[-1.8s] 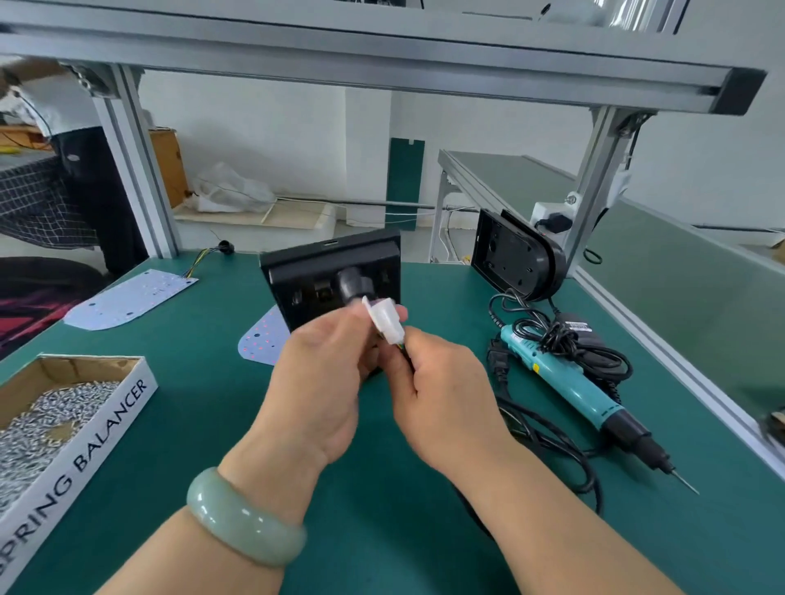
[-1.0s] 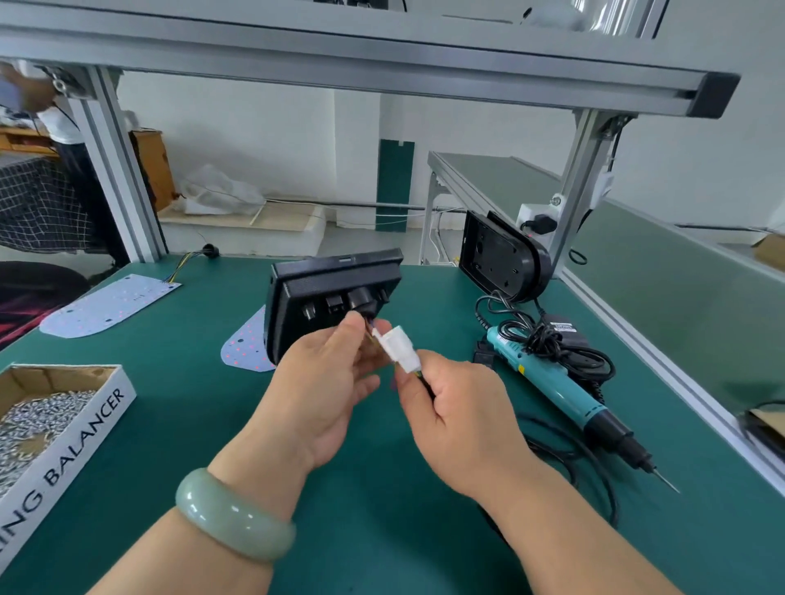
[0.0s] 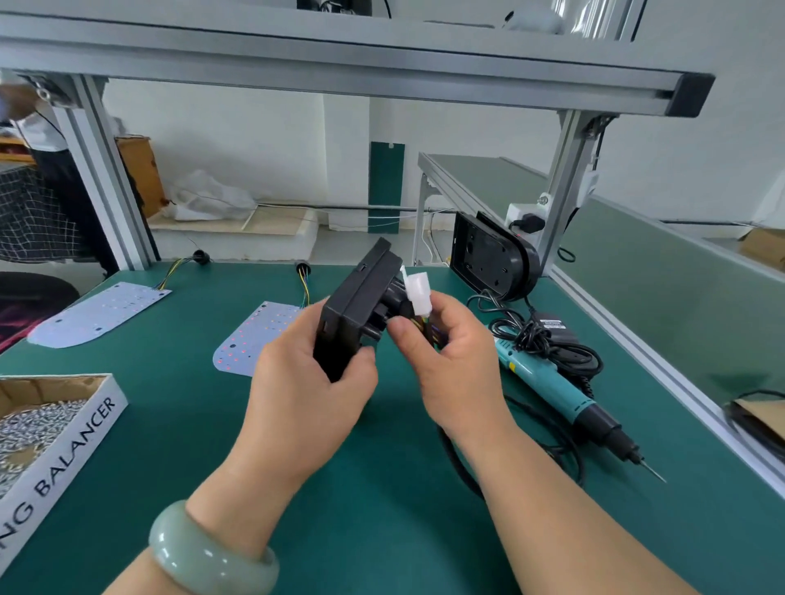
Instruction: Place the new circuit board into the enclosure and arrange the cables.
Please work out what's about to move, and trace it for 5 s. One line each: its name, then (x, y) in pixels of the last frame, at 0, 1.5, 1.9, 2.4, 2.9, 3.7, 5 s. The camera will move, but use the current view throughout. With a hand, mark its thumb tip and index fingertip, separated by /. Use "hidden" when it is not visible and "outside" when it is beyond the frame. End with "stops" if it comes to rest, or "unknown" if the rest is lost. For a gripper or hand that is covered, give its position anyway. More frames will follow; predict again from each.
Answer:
black enclosure with LED board and cable: (358, 307) (365, 315) (368, 318) (376, 318) (371, 322) (361, 353) (325, 365)
left hand: (371, 344)/(378, 327) (379, 351)/(365, 366) (384, 358)/(388, 359) (394, 366)/(415, 342) (389, 364)/(416, 353) (378, 345)/(339, 280) (301, 357)/(311, 352)
right hand: (388, 318)/(393, 308) (396, 317)/(402, 292) (416, 312)/(407, 293) (411, 307)/(400, 296) (415, 307)/(412, 299) (419, 312)/(400, 316) (378, 401)/(369, 363)

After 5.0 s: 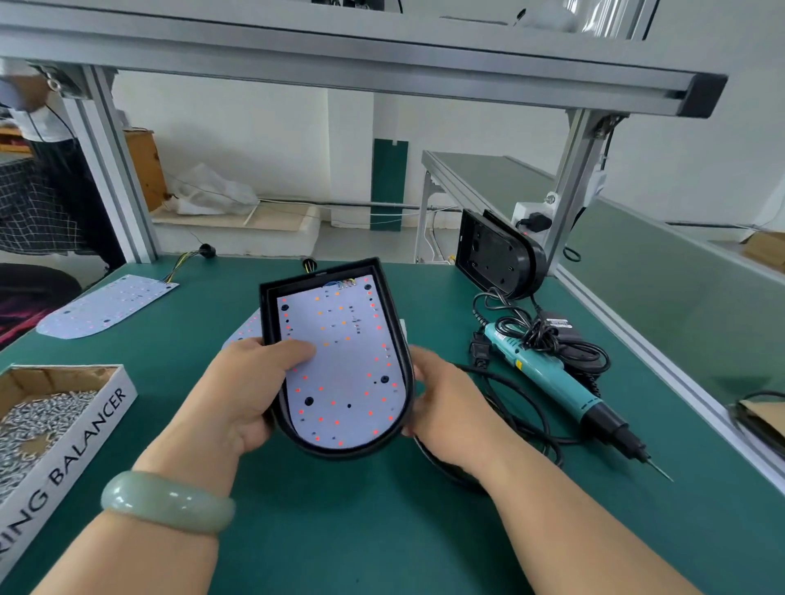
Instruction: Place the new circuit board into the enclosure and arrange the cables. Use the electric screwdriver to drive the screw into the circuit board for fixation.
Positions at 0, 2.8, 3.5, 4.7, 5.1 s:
black enclosure with LED board and cable: (337, 359) (357, 410) stops
teal electric screwdriver: (562, 386) (589, 317) (592, 327) (603, 355) (597, 354)
left hand: (311, 351)/(321, 347) (133, 339)/(140, 320) (373, 364)/(388, 367) (398, 361)/(418, 372) (403, 369)/(414, 378)
right hand: (386, 396)/(377, 358) (590, 293)/(556, 307) (561, 277)/(560, 292) (584, 297)/(584, 315) (578, 297)/(577, 317)

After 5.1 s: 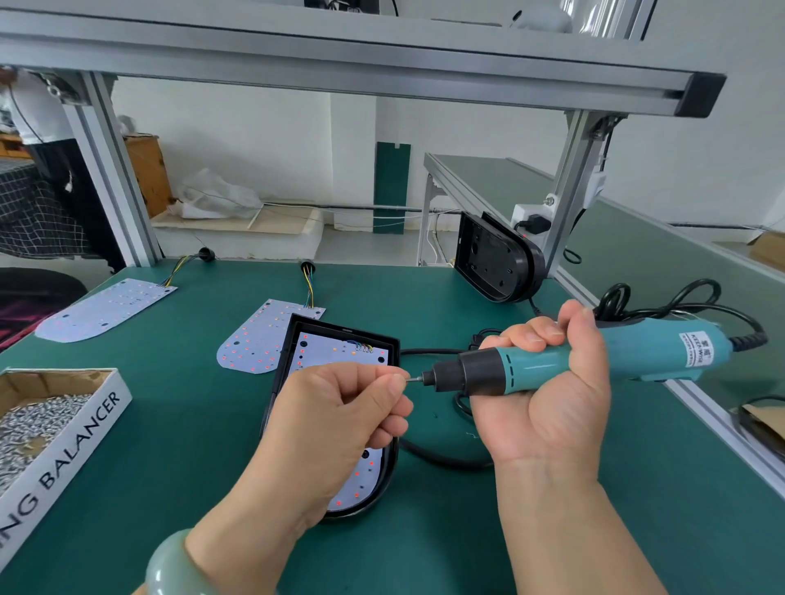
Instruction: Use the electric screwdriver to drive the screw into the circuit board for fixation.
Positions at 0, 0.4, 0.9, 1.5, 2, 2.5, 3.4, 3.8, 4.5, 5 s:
black enclosure with LED board and cable: (337, 411) (337, 411) (332, 419) (352, 420) (348, 424) (345, 422) (342, 426) (347, 426) (358, 424) (358, 424)
teal electric screwdriver: (583, 358) (580, 361) (558, 350) (503, 347) (478, 320) (477, 317) (457, 315) (517, 301) (514, 345) (526, 323)
small silver screw: (407, 380) (406, 375) (379, 420) (349, 463) stops
left hand: (394, 373)/(405, 382) (394, 373)/(403, 378) (339, 408)/(323, 397) (336, 413)/(315, 424) (332, 413)/(305, 418) (333, 411)/(297, 412) (333, 416)/(298, 414) (348, 405)/(304, 421) outside (284, 327)/(283, 308)
right hand: (571, 300)/(570, 320) (574, 302)/(570, 321) (526, 302)/(528, 317) (439, 317)/(456, 325) (393, 322)/(406, 318) (397, 319)/(408, 325) (362, 330)/(378, 314) (495, 267)/(451, 262) (502, 313)/(489, 313) (509, 277)/(509, 295)

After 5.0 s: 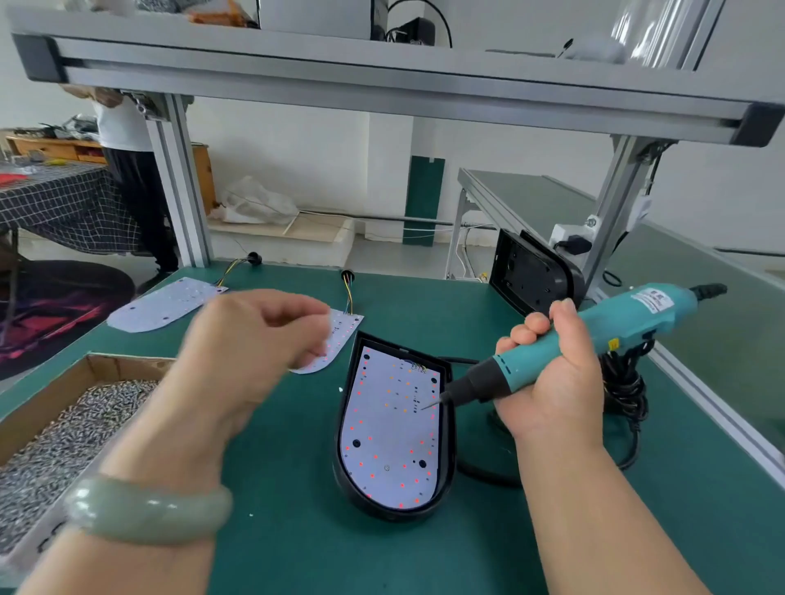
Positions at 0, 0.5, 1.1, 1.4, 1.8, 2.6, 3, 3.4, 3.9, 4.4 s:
teal electric screwdriver: (570, 343) (611, 365) (611, 364) (608, 367) (603, 372) (614, 328) (564, 306) (552, 291) (554, 294) (537, 283)
small silver screw: hidden (440, 392) (454, 394) (457, 390) (459, 390) (451, 388) (444, 391) stops
left hand: (340, 332)/(341, 314) (430, 387)/(441, 390) (445, 390)/(449, 412) (445, 385)/(453, 411) (453, 397)/(468, 388) (387, 409)/(359, 415) (387, 407)/(354, 407) stops
right hand: (554, 297)/(554, 314) (610, 318)/(603, 331) (596, 321)/(597, 332) (596, 325)/(596, 335) (602, 327)/(599, 338) (568, 294)/(581, 303) (519, 289)/(533, 293) (506, 281)/(518, 283) (506, 283)/(520, 284) (486, 280)/(497, 282)

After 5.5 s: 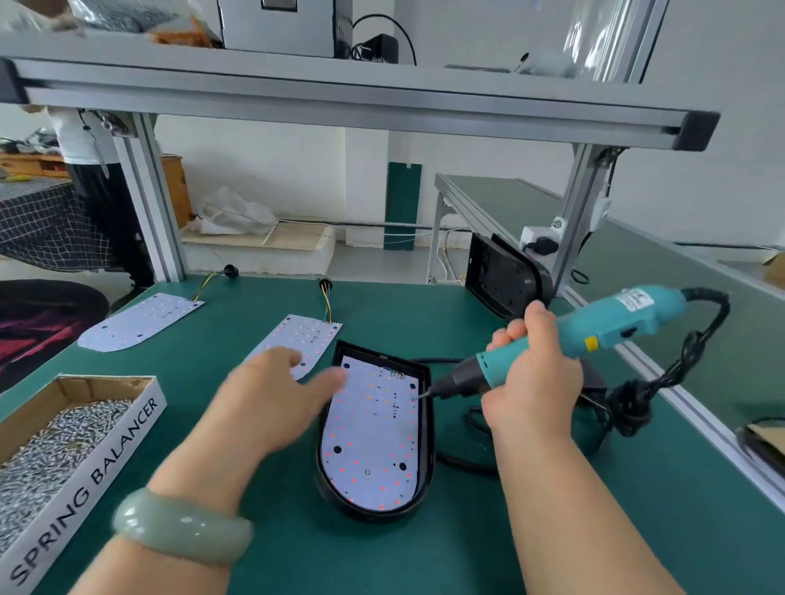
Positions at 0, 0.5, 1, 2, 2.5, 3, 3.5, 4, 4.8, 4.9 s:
teal electric screwdriver: (564, 337) (566, 366) (576, 370) (578, 376) (575, 379) (572, 381) (551, 349) (459, 285) (415, 265) (415, 266)
small silver screw: hidden hidden hidden (419, 392) (423, 392) (427, 393) (394, 406) (355, 379) (347, 382) (348, 383)
right hand: (528, 303)/(534, 315) (525, 327)/(531, 345) (544, 328)/(550, 345) (579, 327)/(572, 351) (574, 328)/(568, 350) (572, 329)/(566, 352) (519, 309)/(524, 328) (426, 268)/(437, 279) (369, 273)/(388, 281) (369, 272)/(388, 281)

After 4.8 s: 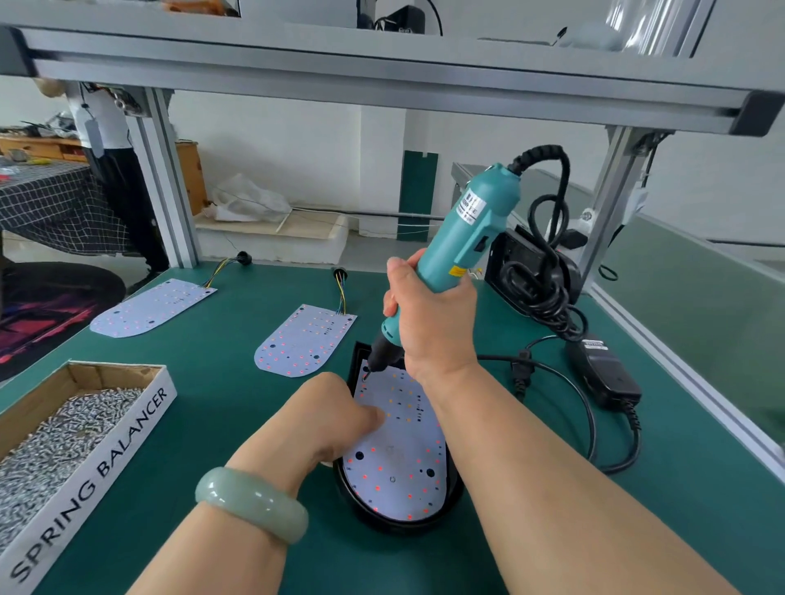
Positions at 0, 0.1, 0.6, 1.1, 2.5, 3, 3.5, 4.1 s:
black enclosure with LED board and cable: (400, 438) (399, 439) (401, 434) (399, 434) (374, 338) (440, 408) hidden hidden
teal electric screwdriver: (448, 255) (448, 256) (533, 244) (609, 360) (629, 437) stops
left hand: (370, 411)/(343, 412) (371, 411)/(344, 412) (373, 411)/(350, 420) (373, 408)/(354, 423) (360, 347)/(380, 345) (419, 366)/(404, 391) unknown
right hand: (390, 263)/(411, 272) (390, 262)/(411, 273) (484, 213)/(491, 234) (589, 366)/(610, 355) (387, 448)/(372, 395) (464, 407)/(469, 379) unknown

